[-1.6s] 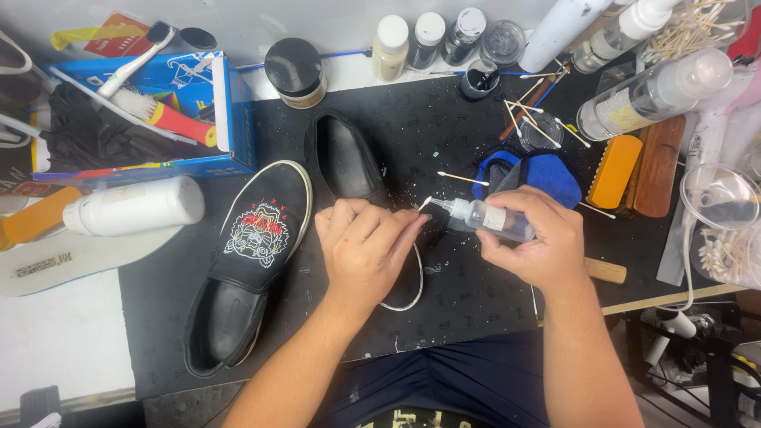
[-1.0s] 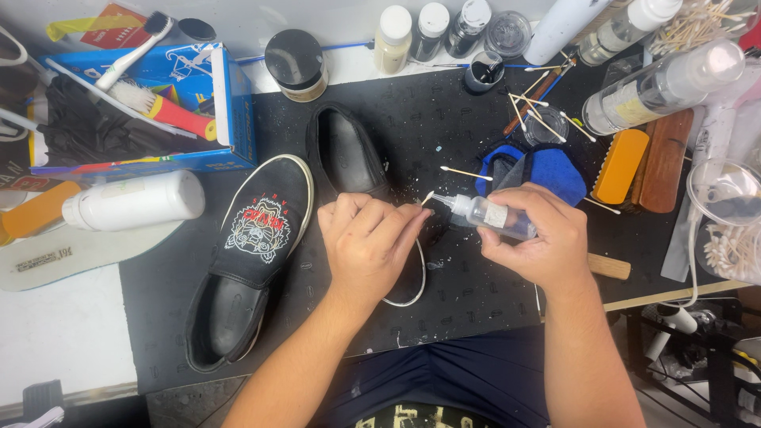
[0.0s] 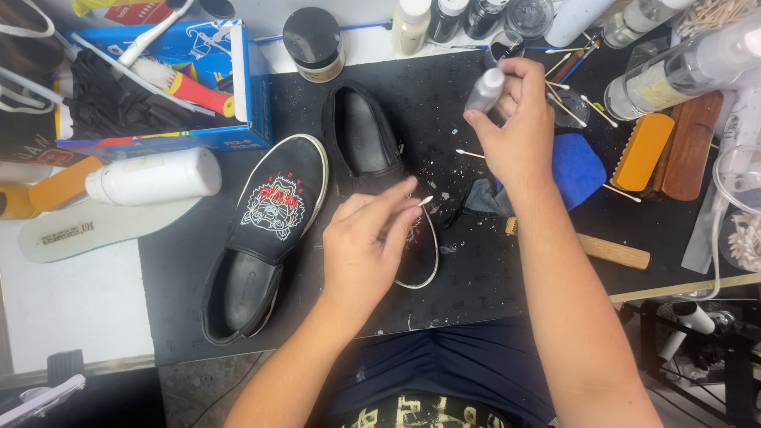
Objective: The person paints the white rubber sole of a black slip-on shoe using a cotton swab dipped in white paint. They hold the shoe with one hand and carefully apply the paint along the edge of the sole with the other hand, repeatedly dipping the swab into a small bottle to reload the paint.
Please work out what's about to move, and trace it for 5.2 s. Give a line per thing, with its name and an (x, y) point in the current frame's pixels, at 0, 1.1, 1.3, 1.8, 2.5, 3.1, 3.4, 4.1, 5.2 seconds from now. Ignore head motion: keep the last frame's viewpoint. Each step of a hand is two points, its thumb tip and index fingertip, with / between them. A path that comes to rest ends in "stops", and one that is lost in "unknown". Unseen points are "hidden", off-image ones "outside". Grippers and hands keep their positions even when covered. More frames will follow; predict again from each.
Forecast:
wooden cotton swab: (411, 207) (489, 228) (485, 233) (472, 242) (470, 241) (469, 247) stops
left hand: (417, 211)/(412, 179) (413, 198)/(369, 176) (397, 191)/(354, 184) (407, 198)/(359, 180) (407, 197)/(360, 182) stops
right hand: (468, 115)/(501, 66) (497, 226)/(499, 225) (492, 233)/(497, 229) (474, 243)/(481, 241) (470, 244)/(478, 241) (467, 248)/(476, 244) (464, 243)/(476, 238) (457, 243)/(469, 239) (459, 244)/(471, 245)

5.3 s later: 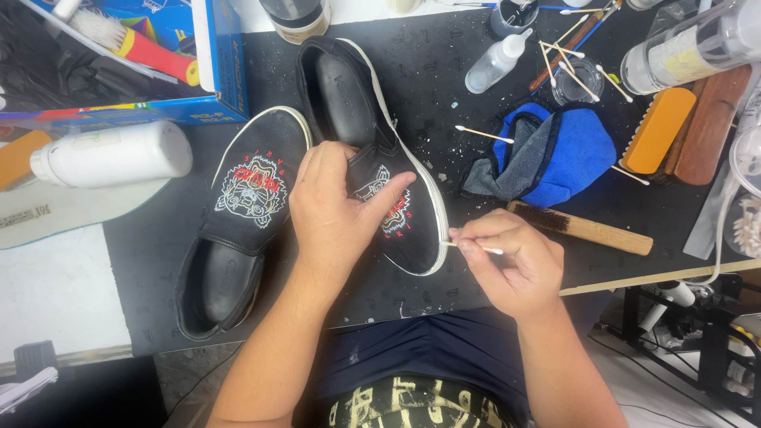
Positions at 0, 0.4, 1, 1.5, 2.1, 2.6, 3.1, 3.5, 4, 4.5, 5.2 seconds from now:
wooden cotton swab: (474, 247) (474, 233) (479, 215) (469, 191) (466, 194) (469, 200) (470, 206) (468, 197) (470, 207) (477, 243) (474, 234)
right hand: (464, 238)/(480, 241) (468, 228)/(485, 230) (480, 210)/(492, 214) (472, 186)/(486, 191) (465, 185)/(483, 192) (471, 194)/(486, 199) (471, 196)/(486, 202) (472, 189)/(483, 195) (470, 201)/(484, 205) (474, 236)/(490, 241) (467, 233)/(478, 227)

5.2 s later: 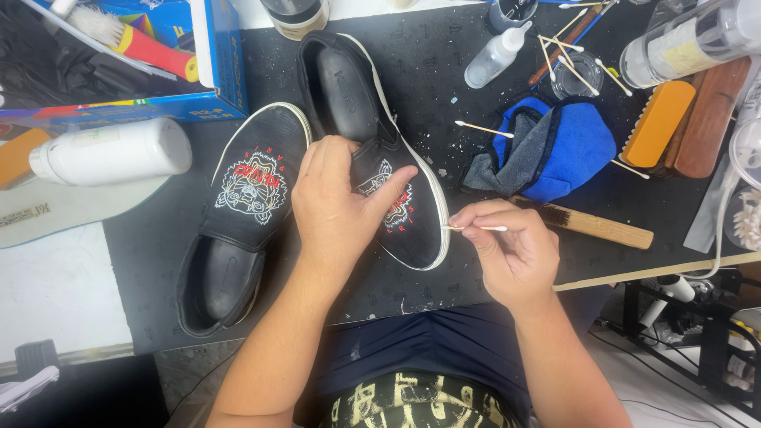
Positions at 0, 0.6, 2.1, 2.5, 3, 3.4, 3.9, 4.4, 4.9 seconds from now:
small clear squeeze bottle: (495, 57) (495, 57) (494, 53) (509, 56) (600, 143) (574, 167) (543, 208) (527, 217) (524, 215)
wooden cotton swab: (476, 228) (473, 229) (418, 209) (414, 191) (533, 75) (517, 81) stops
wooden cotton swab: (484, 128) (484, 128) (484, 128) (484, 128) (484, 128) (489, 130) (423, 209) stops
left hand: (412, 172)/(359, 159) (413, 171)/(360, 156) (412, 225)/(413, 204) (409, 204)/(405, 194) (526, 79)/(522, 55) (476, 131)/(486, 114) (439, 213)/(426, 207) (445, 208)/(425, 208) (444, 207)/(425, 207)
right hand: (469, 227)/(480, 221) (464, 227)/(476, 221) (463, 84)/(513, 52) (481, 73)/(514, 50) (564, 158)/(597, 137) (545, 184)/(582, 149) (526, 219)/(556, 188) (517, 224)/(536, 196) (515, 223)/(533, 195)

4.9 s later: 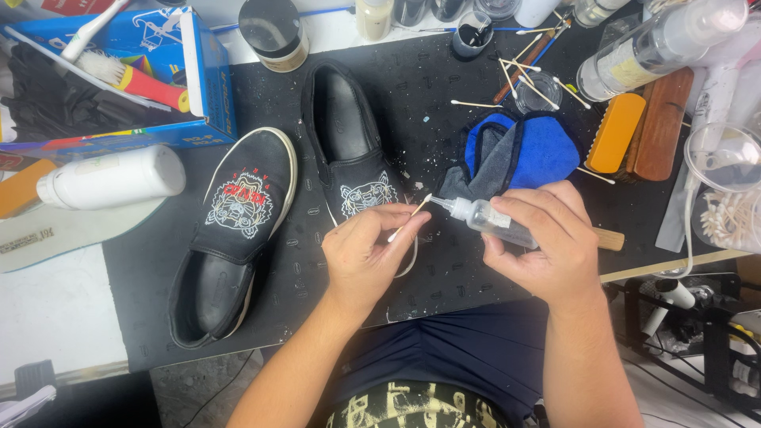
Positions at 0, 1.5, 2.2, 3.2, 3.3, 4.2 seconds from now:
black slip-on shoe with tiger embroidery: (357, 166) (357, 166) (374, 157) (365, 159) stops
small clear squeeze bottle: (492, 220) (466, 74) stops
wooden cotton swab: (409, 219) (416, 219) (504, 212) (463, 218) stops
left hand: (422, 217)/(404, 218) (445, 225)/(411, 218) (403, 140)/(375, 144) (393, 165)/(362, 159) stops
right hand: (488, 229)/(498, 202) (442, 219)/(444, 196) (500, 211)/(496, 206) (452, 215)/(446, 209) stops

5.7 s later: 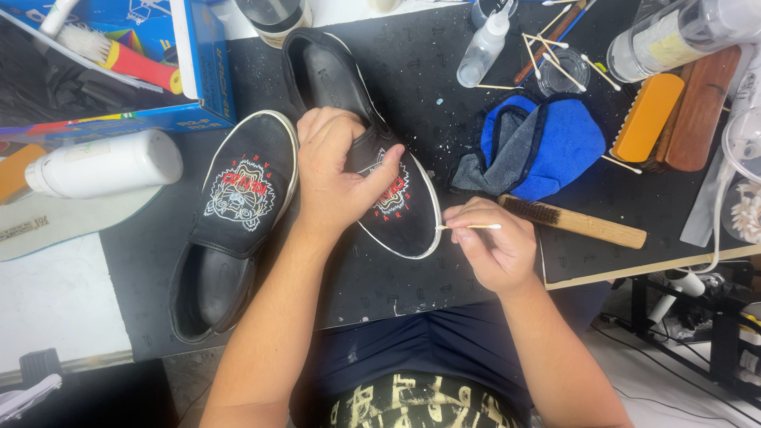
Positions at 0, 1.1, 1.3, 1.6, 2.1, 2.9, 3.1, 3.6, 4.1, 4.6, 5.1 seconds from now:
wooden cotton swab: (468, 227) (471, 242) stops
right hand: (458, 222)/(453, 222) (455, 237)/(456, 235) (457, 237)/(456, 237) (456, 238)/(456, 237) (455, 235)/(456, 234) (453, 239)/(456, 241) (454, 238)/(457, 240) (455, 235)/(455, 235) (451, 239)/(456, 242) (455, 233)/(457, 237) (449, 240)/(454, 243)

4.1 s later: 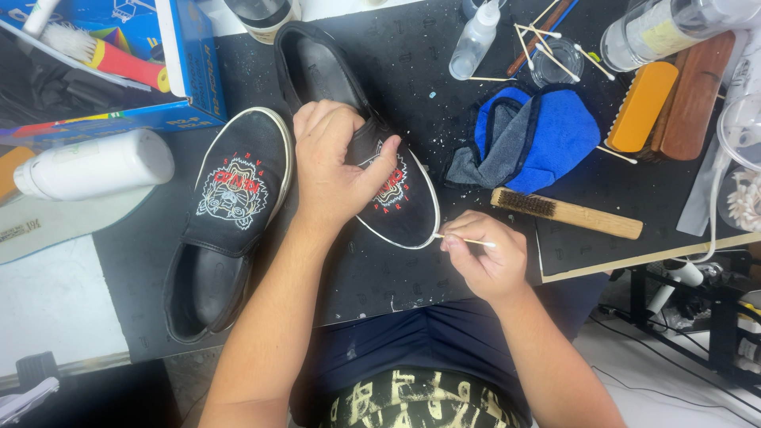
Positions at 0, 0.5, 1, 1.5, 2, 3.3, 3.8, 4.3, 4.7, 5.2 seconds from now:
black slip-on shoe with tiger embroidery: (364, 136) (365, 135) (366, 134) (365, 133) (369, 120) (350, 237) (359, 221) stops
black slip-on shoe with tiger embroidery: (225, 224) (225, 224) (225, 224) (225, 224) (186, 221) (209, 220) stops
wooden cotton swab: (466, 240) (467, 235) (465, 240) (498, 232) (535, 204) (515, 92) hidden hidden hidden hidden
wooden cotton swab: (616, 153) (616, 153) (616, 153) (616, 153) (616, 153) (616, 153) (616, 153) (633, 161) (628, 161) (517, 199)
left hand: (394, 143)/(361, 137) (395, 142)/(364, 135) (396, 143)/(365, 134) (397, 150)/(367, 122) (356, 164)/(352, 134) (357, 273)/(338, 266) (356, 243)/(341, 237) (373, 250)/(360, 245) (375, 250)/(361, 245) (425, 241)/(430, 217)
right hand: (448, 234)/(453, 237) (452, 228)/(454, 232) (446, 235)/(451, 238) (484, 223)/(486, 223) (526, 196)/(539, 198) (512, 105)/(517, 88) (650, 145)/(660, 139) (620, 163)/(639, 158) (619, 161)/(627, 162) (525, 219)/(521, 214)

